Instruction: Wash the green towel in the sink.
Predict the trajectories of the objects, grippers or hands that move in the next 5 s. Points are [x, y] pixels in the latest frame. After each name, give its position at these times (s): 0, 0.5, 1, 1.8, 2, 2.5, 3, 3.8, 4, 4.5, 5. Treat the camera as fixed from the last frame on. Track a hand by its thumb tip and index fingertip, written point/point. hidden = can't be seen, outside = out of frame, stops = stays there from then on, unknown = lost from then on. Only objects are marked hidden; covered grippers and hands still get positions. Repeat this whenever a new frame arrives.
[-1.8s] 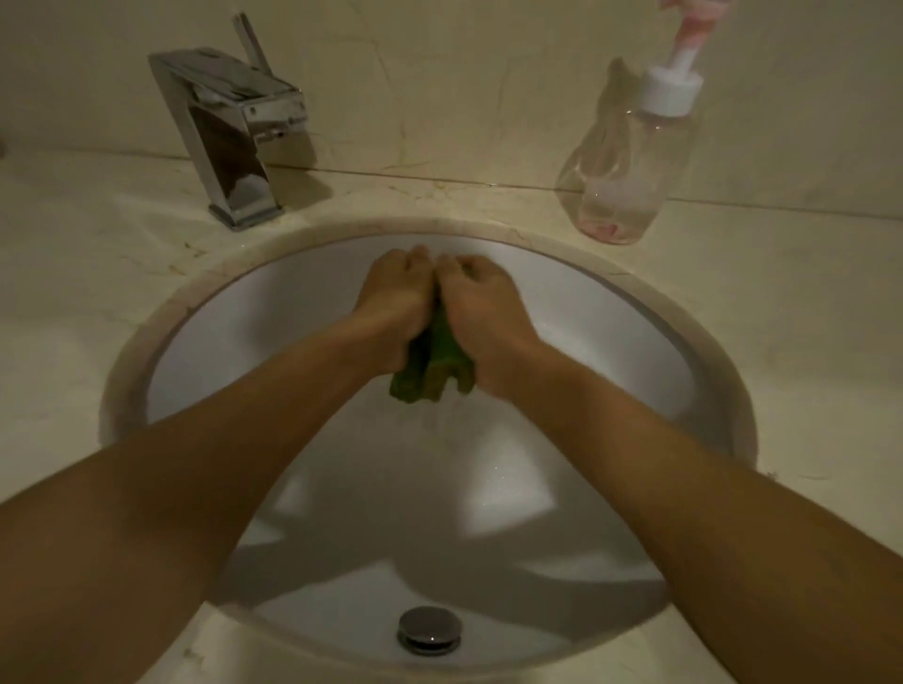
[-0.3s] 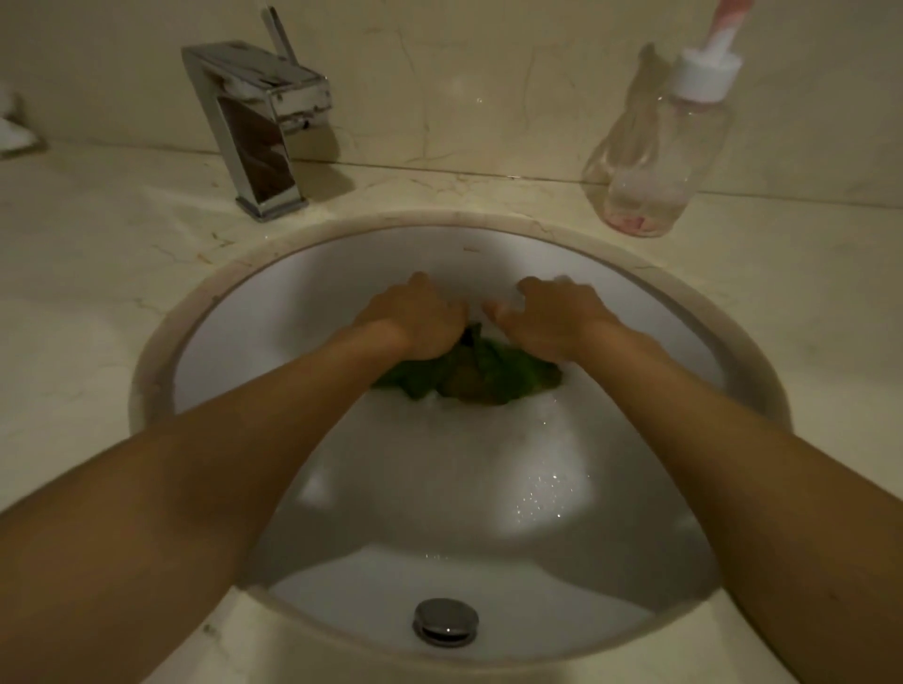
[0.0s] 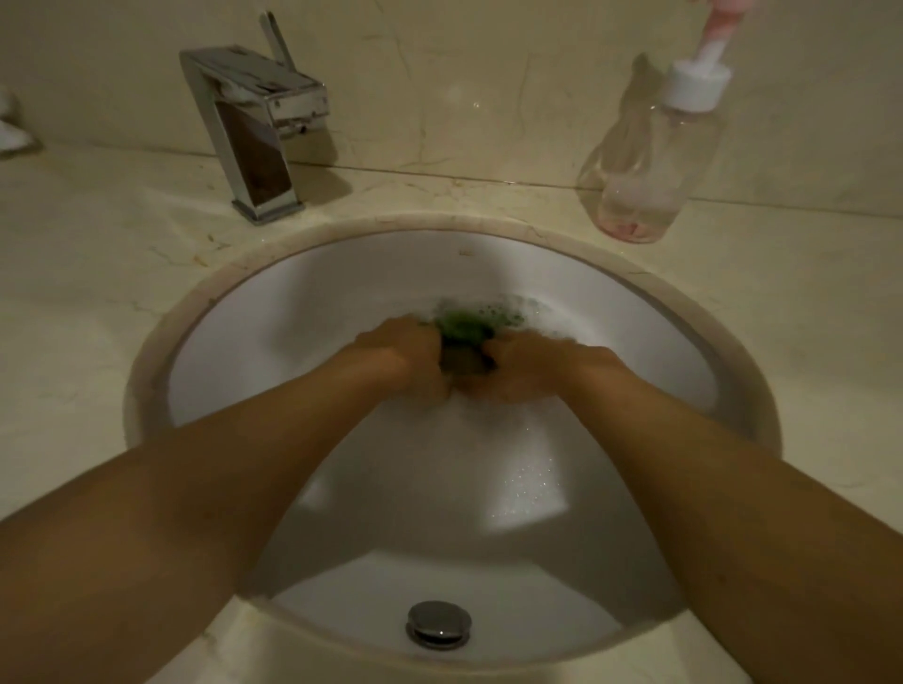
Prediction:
green towel: [466, 343] [477, 351] [504, 351] [482, 347] [483, 361] [468, 389] [459, 365] [449, 361] [497, 358] [478, 353] [456, 352]
left hand: [455, 388]/[434, 362] [482, 303]/[480, 340] [513, 266]/[527, 295] [471, 262]/[477, 234] [471, 265]/[484, 251] [447, 343]/[440, 325] [438, 387]/[435, 369] [450, 263]/[472, 284] [487, 255]/[506, 268] [469, 306]/[449, 331] [458, 409]/[442, 358]
right hand: [451, 388]/[472, 371] [504, 294]/[496, 300] [509, 268]/[485, 288] [488, 262]/[457, 285] [487, 291]/[459, 307] [471, 351]/[499, 327] [471, 366]/[471, 369] [457, 263]/[452, 273] [509, 245]/[483, 271] [496, 301]/[516, 317] [479, 405]/[473, 375]

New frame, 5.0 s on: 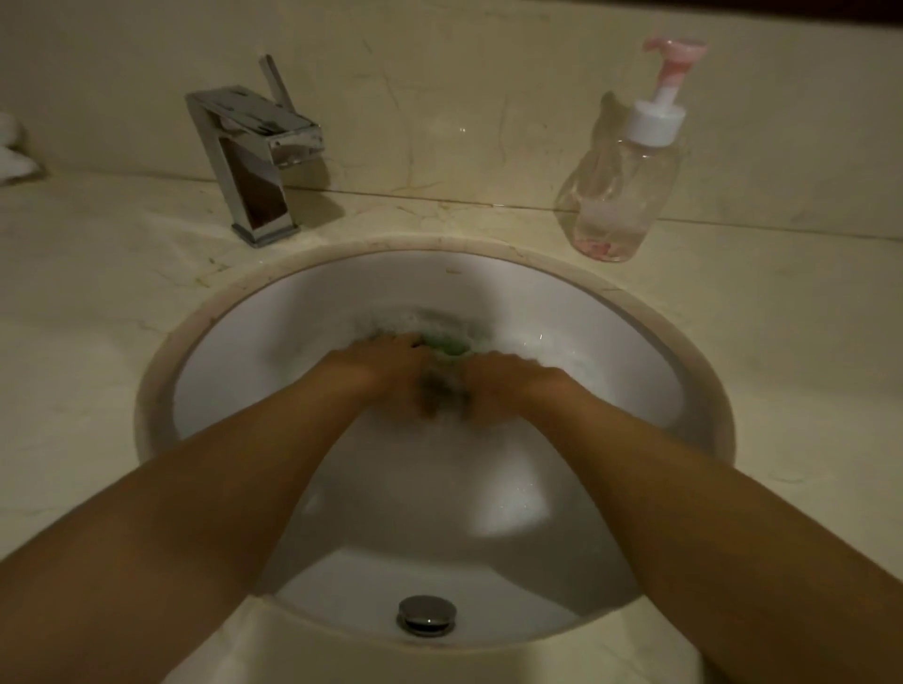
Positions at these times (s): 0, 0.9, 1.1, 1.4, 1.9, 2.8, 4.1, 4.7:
green towel: [444, 364] [462, 370] [462, 363] [439, 370] [462, 363] [465, 361] [477, 372] [447, 354]
left hand: [446, 418]/[431, 370] [455, 278]/[473, 296] [453, 277]/[473, 290] [429, 268]/[440, 272] [446, 295]/[458, 305] [461, 325]/[460, 342] [494, 297]/[492, 305] [424, 419]/[417, 367]
right hand: [466, 414]/[460, 386] [469, 290]/[444, 316] [472, 280]/[453, 307] [449, 279]/[424, 312] [459, 290]/[448, 328] [488, 327]/[483, 341] [487, 302]/[484, 334] [483, 403]/[472, 365]

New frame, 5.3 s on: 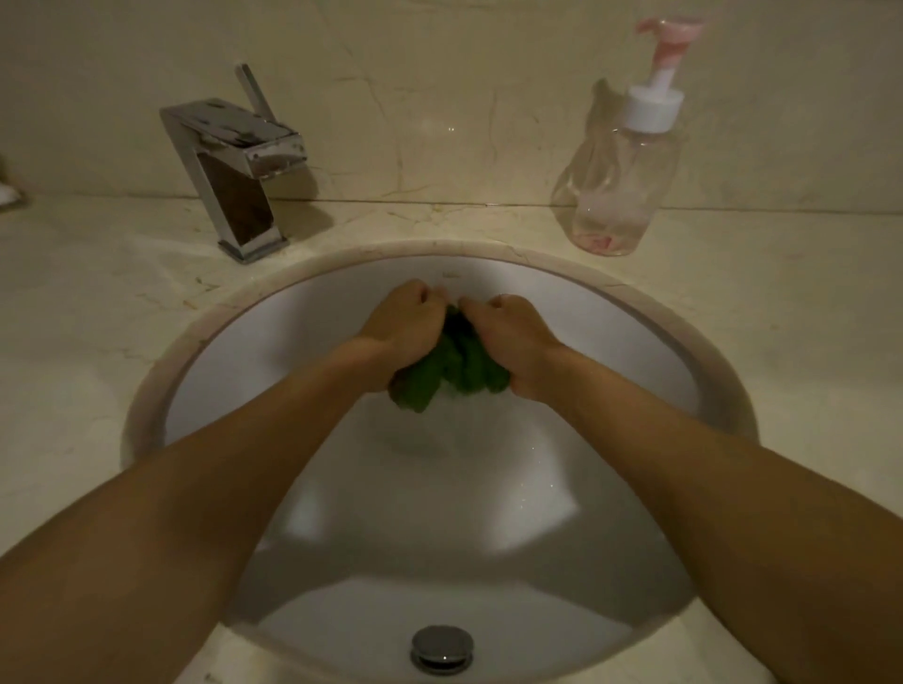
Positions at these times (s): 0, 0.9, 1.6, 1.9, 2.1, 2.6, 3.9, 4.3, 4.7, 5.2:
green towel: [451, 360] [433, 374] [453, 393] [440, 389] [425, 365] [398, 325] [442, 310] [457, 321] [481, 355] [480, 362]
left hand: [443, 288]/[449, 311] [433, 279]/[456, 288] [467, 420]/[430, 419] [428, 415]/[421, 379] [441, 390]/[434, 370] [409, 302]/[388, 273] [443, 298]/[445, 280] [448, 322]/[443, 301] [470, 360]/[485, 297] [457, 406]/[456, 406]
right hand: [453, 299]/[446, 324] [452, 283]/[430, 279] [466, 425]/[462, 400] [448, 409]/[448, 396] [439, 336]/[432, 326] [437, 416]/[450, 376] [411, 370]/[421, 294] [470, 360]/[487, 354] [489, 374]/[481, 376] [490, 402]/[488, 388]

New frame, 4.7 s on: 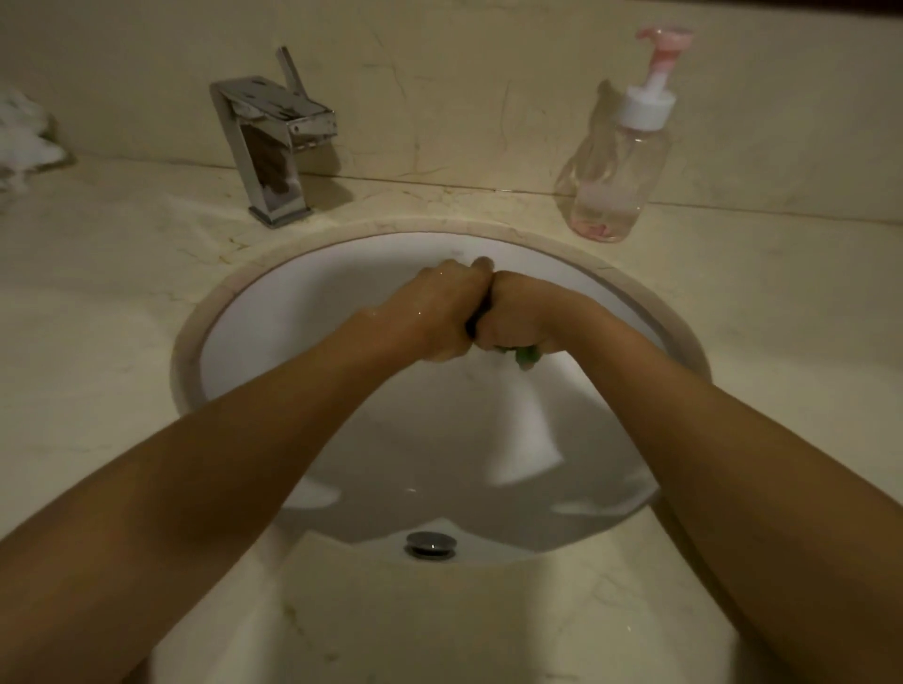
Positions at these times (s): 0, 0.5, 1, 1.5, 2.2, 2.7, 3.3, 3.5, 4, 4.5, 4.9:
green towel: [480, 323] [479, 329] [478, 335] [473, 338] [502, 279] [255, 234] [178, 108] [183, 112] [178, 71] [404, 162] [538, 292]
chrome faucet lever: [291, 71] [291, 71] [291, 71] [291, 71] [291, 71] [291, 71] [282, 65] [291, 66] [313, 86] stops
left hand: [470, 327]/[487, 271] [455, 367]/[455, 365] [465, 355]/[463, 306] [455, 339]/[462, 326] [494, 302]/[484, 253] [284, 153]/[270, 164] [230, 61]/[196, 32] [231, 64]/[204, 39] [227, 28]/outside [464, 110]/[438, 62] [537, 251]/[508, 249]
right hand: [486, 339]/[479, 341] [485, 363]/[484, 351] [472, 369]/[473, 305] [482, 360]/[477, 339] [492, 314]/[511, 296] [374, 146]/[430, 135] [242, 71]/[273, 41] [252, 73]/[283, 47] [261, 73]/[321, 8] [382, 218]/[407, 98] [514, 302]/[521, 272]

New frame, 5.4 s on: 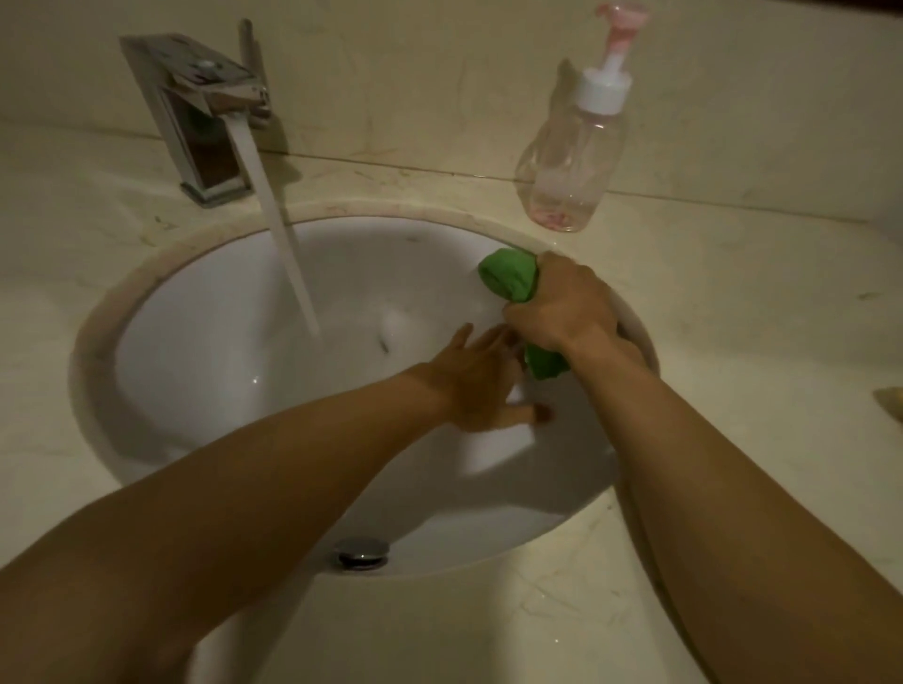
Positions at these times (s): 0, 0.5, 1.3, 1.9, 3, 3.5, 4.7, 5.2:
green towel: [519, 292] [517, 298] [515, 303] [517, 275] [515, 268] [513, 269] [510, 278] [507, 282]
left hand: [551, 406]/[540, 341] [332, 332]/[330, 312] [353, 326]/[333, 316] [535, 404]/[522, 345] [330, 322]/[341, 308] [535, 411]/[514, 360] [409, 328]/[401, 314] [344, 325]/[334, 323]
right hand: [511, 312]/[529, 283] [516, 318]/[527, 296] [509, 318]/[524, 299] [508, 295]/[526, 267] [490, 277]/[527, 252] [491, 279]/[528, 252] [495, 291]/[524, 261] [484, 298]/[510, 269]

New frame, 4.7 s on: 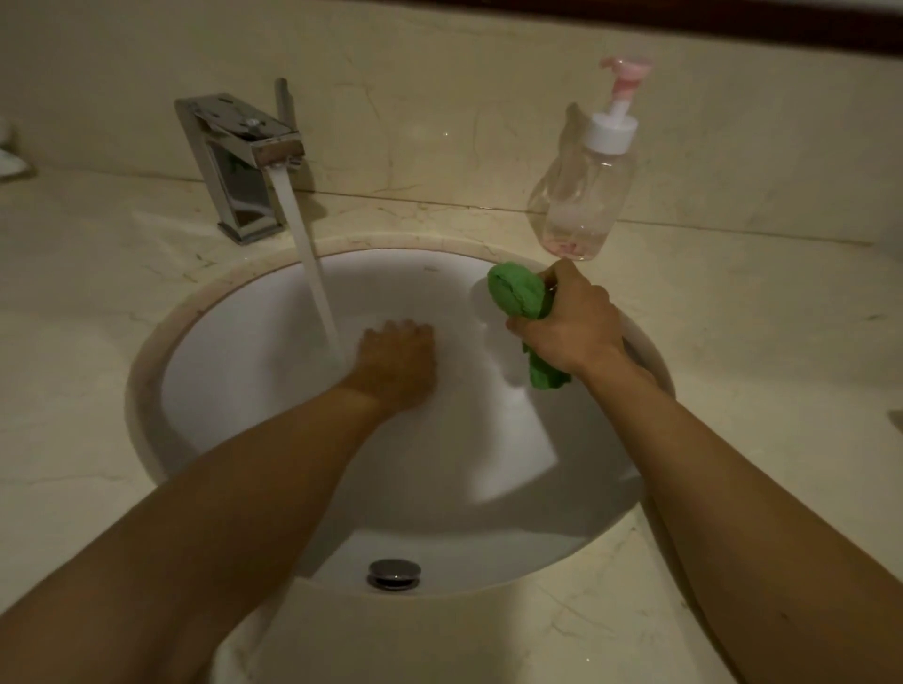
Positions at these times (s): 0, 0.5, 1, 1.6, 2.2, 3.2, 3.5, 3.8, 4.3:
green towel: [526, 306] [523, 309] [520, 311] [520, 312] [519, 313] [464, 293] [348, 274] [319, 302] [326, 302]
left hand: [429, 354]/[419, 340] [366, 351]/[356, 349] [564, 439]/[555, 390] [490, 375]/[466, 334] [395, 343]/[381, 338] [342, 294]/[340, 292] [326, 218]/[363, 255] [301, 222]/[325, 245] [325, 192]/[330, 232]
right hand: [511, 318]/[539, 289] [501, 325]/[526, 297] [503, 326]/[527, 298] [501, 328]/[525, 299] [501, 330]/[525, 298] [441, 290]/[460, 274] [319, 248]/[346, 240] [307, 251]/[303, 251] [313, 232]/[304, 251]

